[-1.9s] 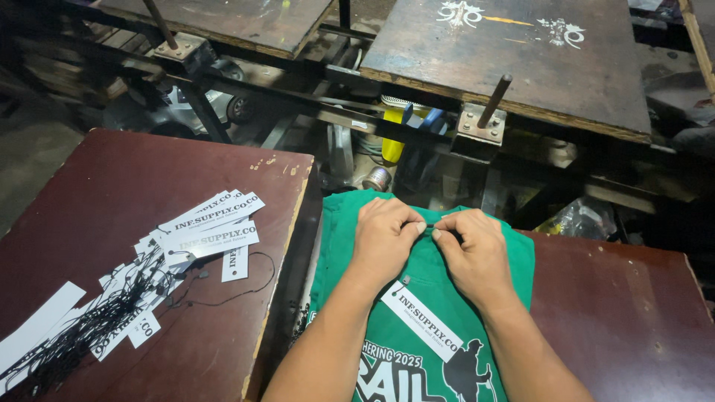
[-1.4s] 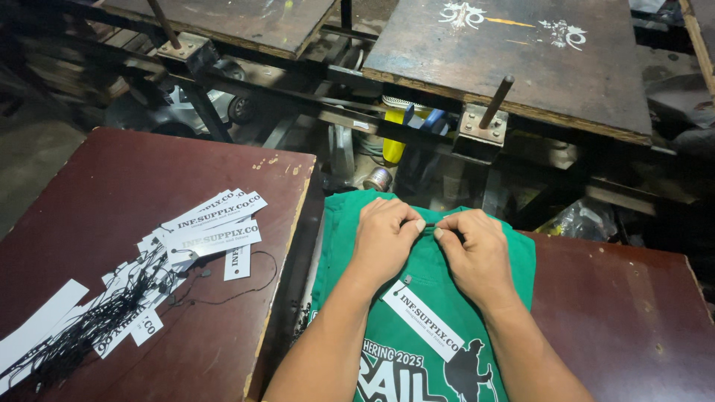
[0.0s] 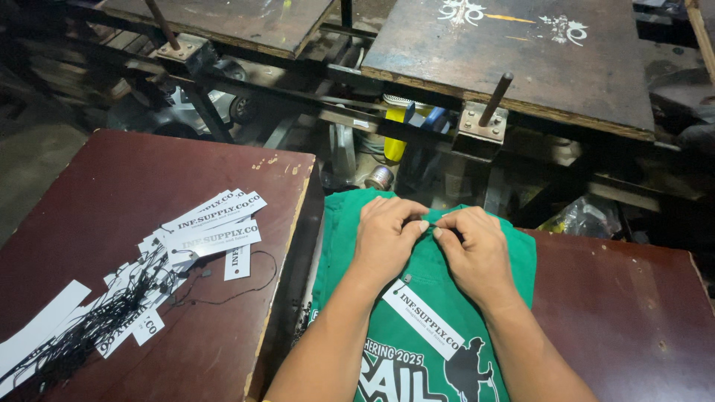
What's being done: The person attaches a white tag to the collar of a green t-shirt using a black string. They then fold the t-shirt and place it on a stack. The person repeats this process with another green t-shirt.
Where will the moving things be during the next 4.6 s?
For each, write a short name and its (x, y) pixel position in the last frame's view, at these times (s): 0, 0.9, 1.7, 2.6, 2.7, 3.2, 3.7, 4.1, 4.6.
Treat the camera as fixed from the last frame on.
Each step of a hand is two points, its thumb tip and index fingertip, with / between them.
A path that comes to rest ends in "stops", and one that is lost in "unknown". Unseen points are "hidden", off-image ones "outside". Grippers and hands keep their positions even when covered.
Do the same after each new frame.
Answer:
green printed t-shirt: (425, 313) (422, 315) (422, 318) (427, 333) (430, 327) (422, 321) (420, 321) (406, 322) (429, 345)
white tag with black string: (423, 319) (423, 320) (425, 320) (442, 260) (440, 265) (455, 253) (449, 240) stops
left hand: (426, 223)/(425, 215) (426, 223)/(422, 223) (405, 198)/(412, 192) (436, 216)/(438, 212) (442, 223)/(442, 220) (432, 205)/(433, 204) (414, 177)/(412, 171) (499, 300)/(490, 277) outside
right hand: (436, 228)/(438, 230) (438, 220)/(439, 228) (493, 209)/(483, 209) (567, 257)/(560, 258) (567, 258)/(560, 255) (470, 214)/(469, 206) (505, 206)/(499, 196) (525, 252)/(528, 253) (567, 299)/(558, 290)

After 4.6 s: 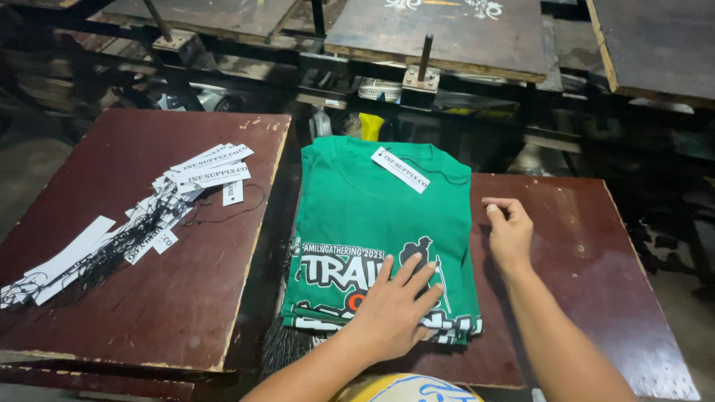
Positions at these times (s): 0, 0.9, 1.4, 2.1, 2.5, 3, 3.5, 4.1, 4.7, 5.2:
green printed t-shirt: (384, 237) (383, 219) (390, 224) (460, 217) (551, 230) (568, 256) (564, 254) (546, 253) (437, 201) (437, 201)
left hand: (430, 334)/(439, 288) (414, 259)/(420, 233) (395, 310)/(421, 280) (397, 296)/(418, 274) (510, 300)/(517, 277) (557, 346)/(538, 303) (568, 363)/(561, 313) (525, 260)/(516, 220) (263, 165)/(250, 136) (202, 187)/(205, 168)
right hand: (493, 207)/(486, 202) (500, 220)/(492, 203) (457, 192)/(465, 166) (509, 190)/(522, 159) (593, 204)/(603, 174) (612, 230)/(615, 203) (576, 231)/(587, 213) (531, 209)/(541, 183) (345, 183)/(339, 157) (241, 176)/(230, 162)

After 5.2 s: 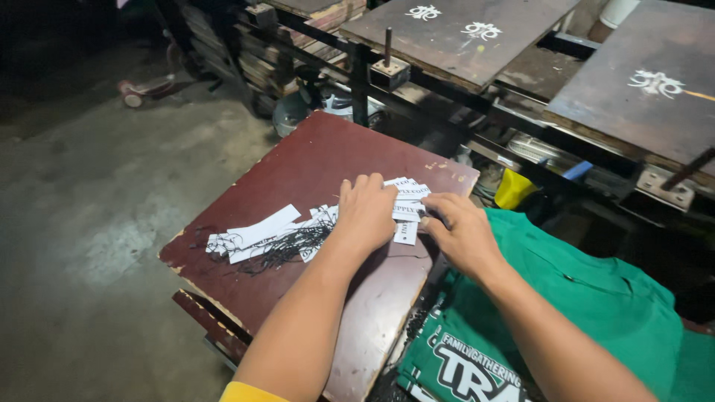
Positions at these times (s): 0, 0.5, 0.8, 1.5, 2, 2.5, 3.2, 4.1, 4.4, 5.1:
white tag with black string: (404, 210) (407, 208) (414, 202) (476, 181) (631, 289) (617, 315) (619, 308) (614, 313) (605, 304) (570, 339)
left hand: (384, 216)/(392, 198) (392, 219)/(396, 195) (371, 199)/(377, 185) (397, 205)/(403, 201) (545, 271)/(530, 275) (567, 295)/(571, 282) (586, 320)/(629, 310) (572, 281)/(572, 271) (557, 264)/(558, 262) (564, 276)/(566, 269)
right hand: (425, 221)/(420, 203) (413, 225)/(414, 199) (421, 220)/(422, 195) (484, 213)/(482, 190) (642, 323)/(651, 297) (614, 352)/(624, 327) (615, 321)/(613, 330) (618, 302)/(619, 289) (598, 316)/(599, 296) (603, 300)/(599, 290)

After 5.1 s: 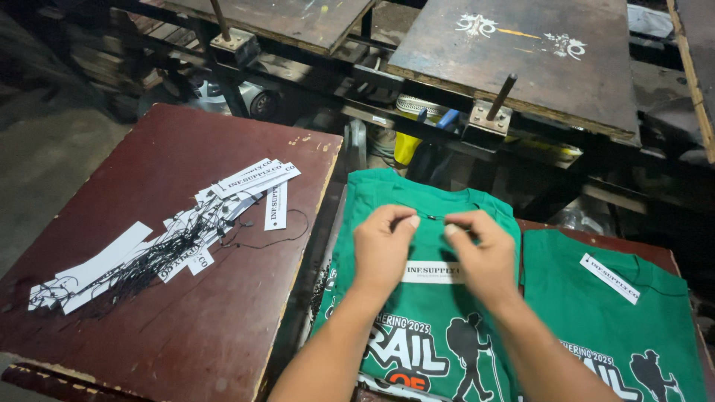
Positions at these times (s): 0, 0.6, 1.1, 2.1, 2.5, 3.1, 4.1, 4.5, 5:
green printed t-shirt: (425, 296) (426, 285) (429, 280) stops
left hand: (415, 219)/(416, 212) (419, 201)/(420, 203) (429, 205)/(430, 208) (420, 201)/(418, 205) (420, 201)/(417, 206) (422, 203)/(417, 208) (426, 206)/(422, 211) stops
right hand: (451, 231)/(446, 222) (431, 215)/(437, 215) (432, 208)/(434, 214) (434, 208)/(436, 213) (433, 210)/(437, 215) (435, 212)/(440, 217) (447, 212)/(449, 219) stops

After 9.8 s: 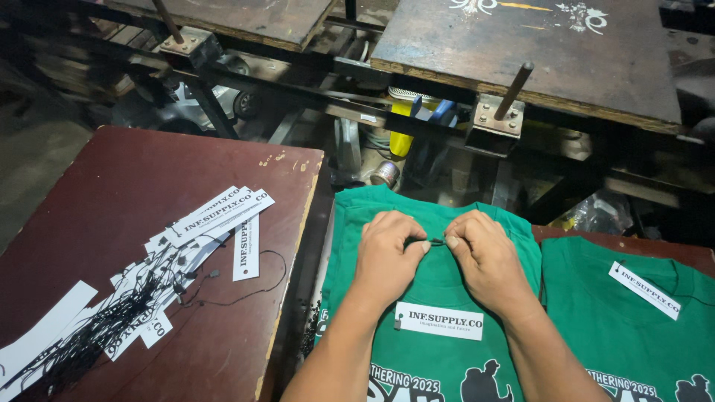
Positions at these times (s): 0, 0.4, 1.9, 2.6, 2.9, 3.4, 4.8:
white tag with black string: (439, 320) (438, 322) (440, 324) (443, 325) (439, 325) (437, 325) (425, 272)
green printed t-shirt: (433, 318) (434, 318) (432, 320) (435, 332) (436, 344) (438, 345) (432, 356)
left hand: (427, 243)/(423, 240) (432, 241)/(428, 244) (436, 236)/(431, 230) (430, 232)/(424, 223) (427, 237)/(429, 227) (424, 221)/(418, 217) (417, 284)/(419, 287)
right hand: (447, 235)/(454, 246) (446, 235)/(453, 247) (453, 231)/(454, 240) (459, 226)/(461, 235) (452, 227)/(459, 233) (494, 233)/(497, 243) (564, 264)/(561, 268)

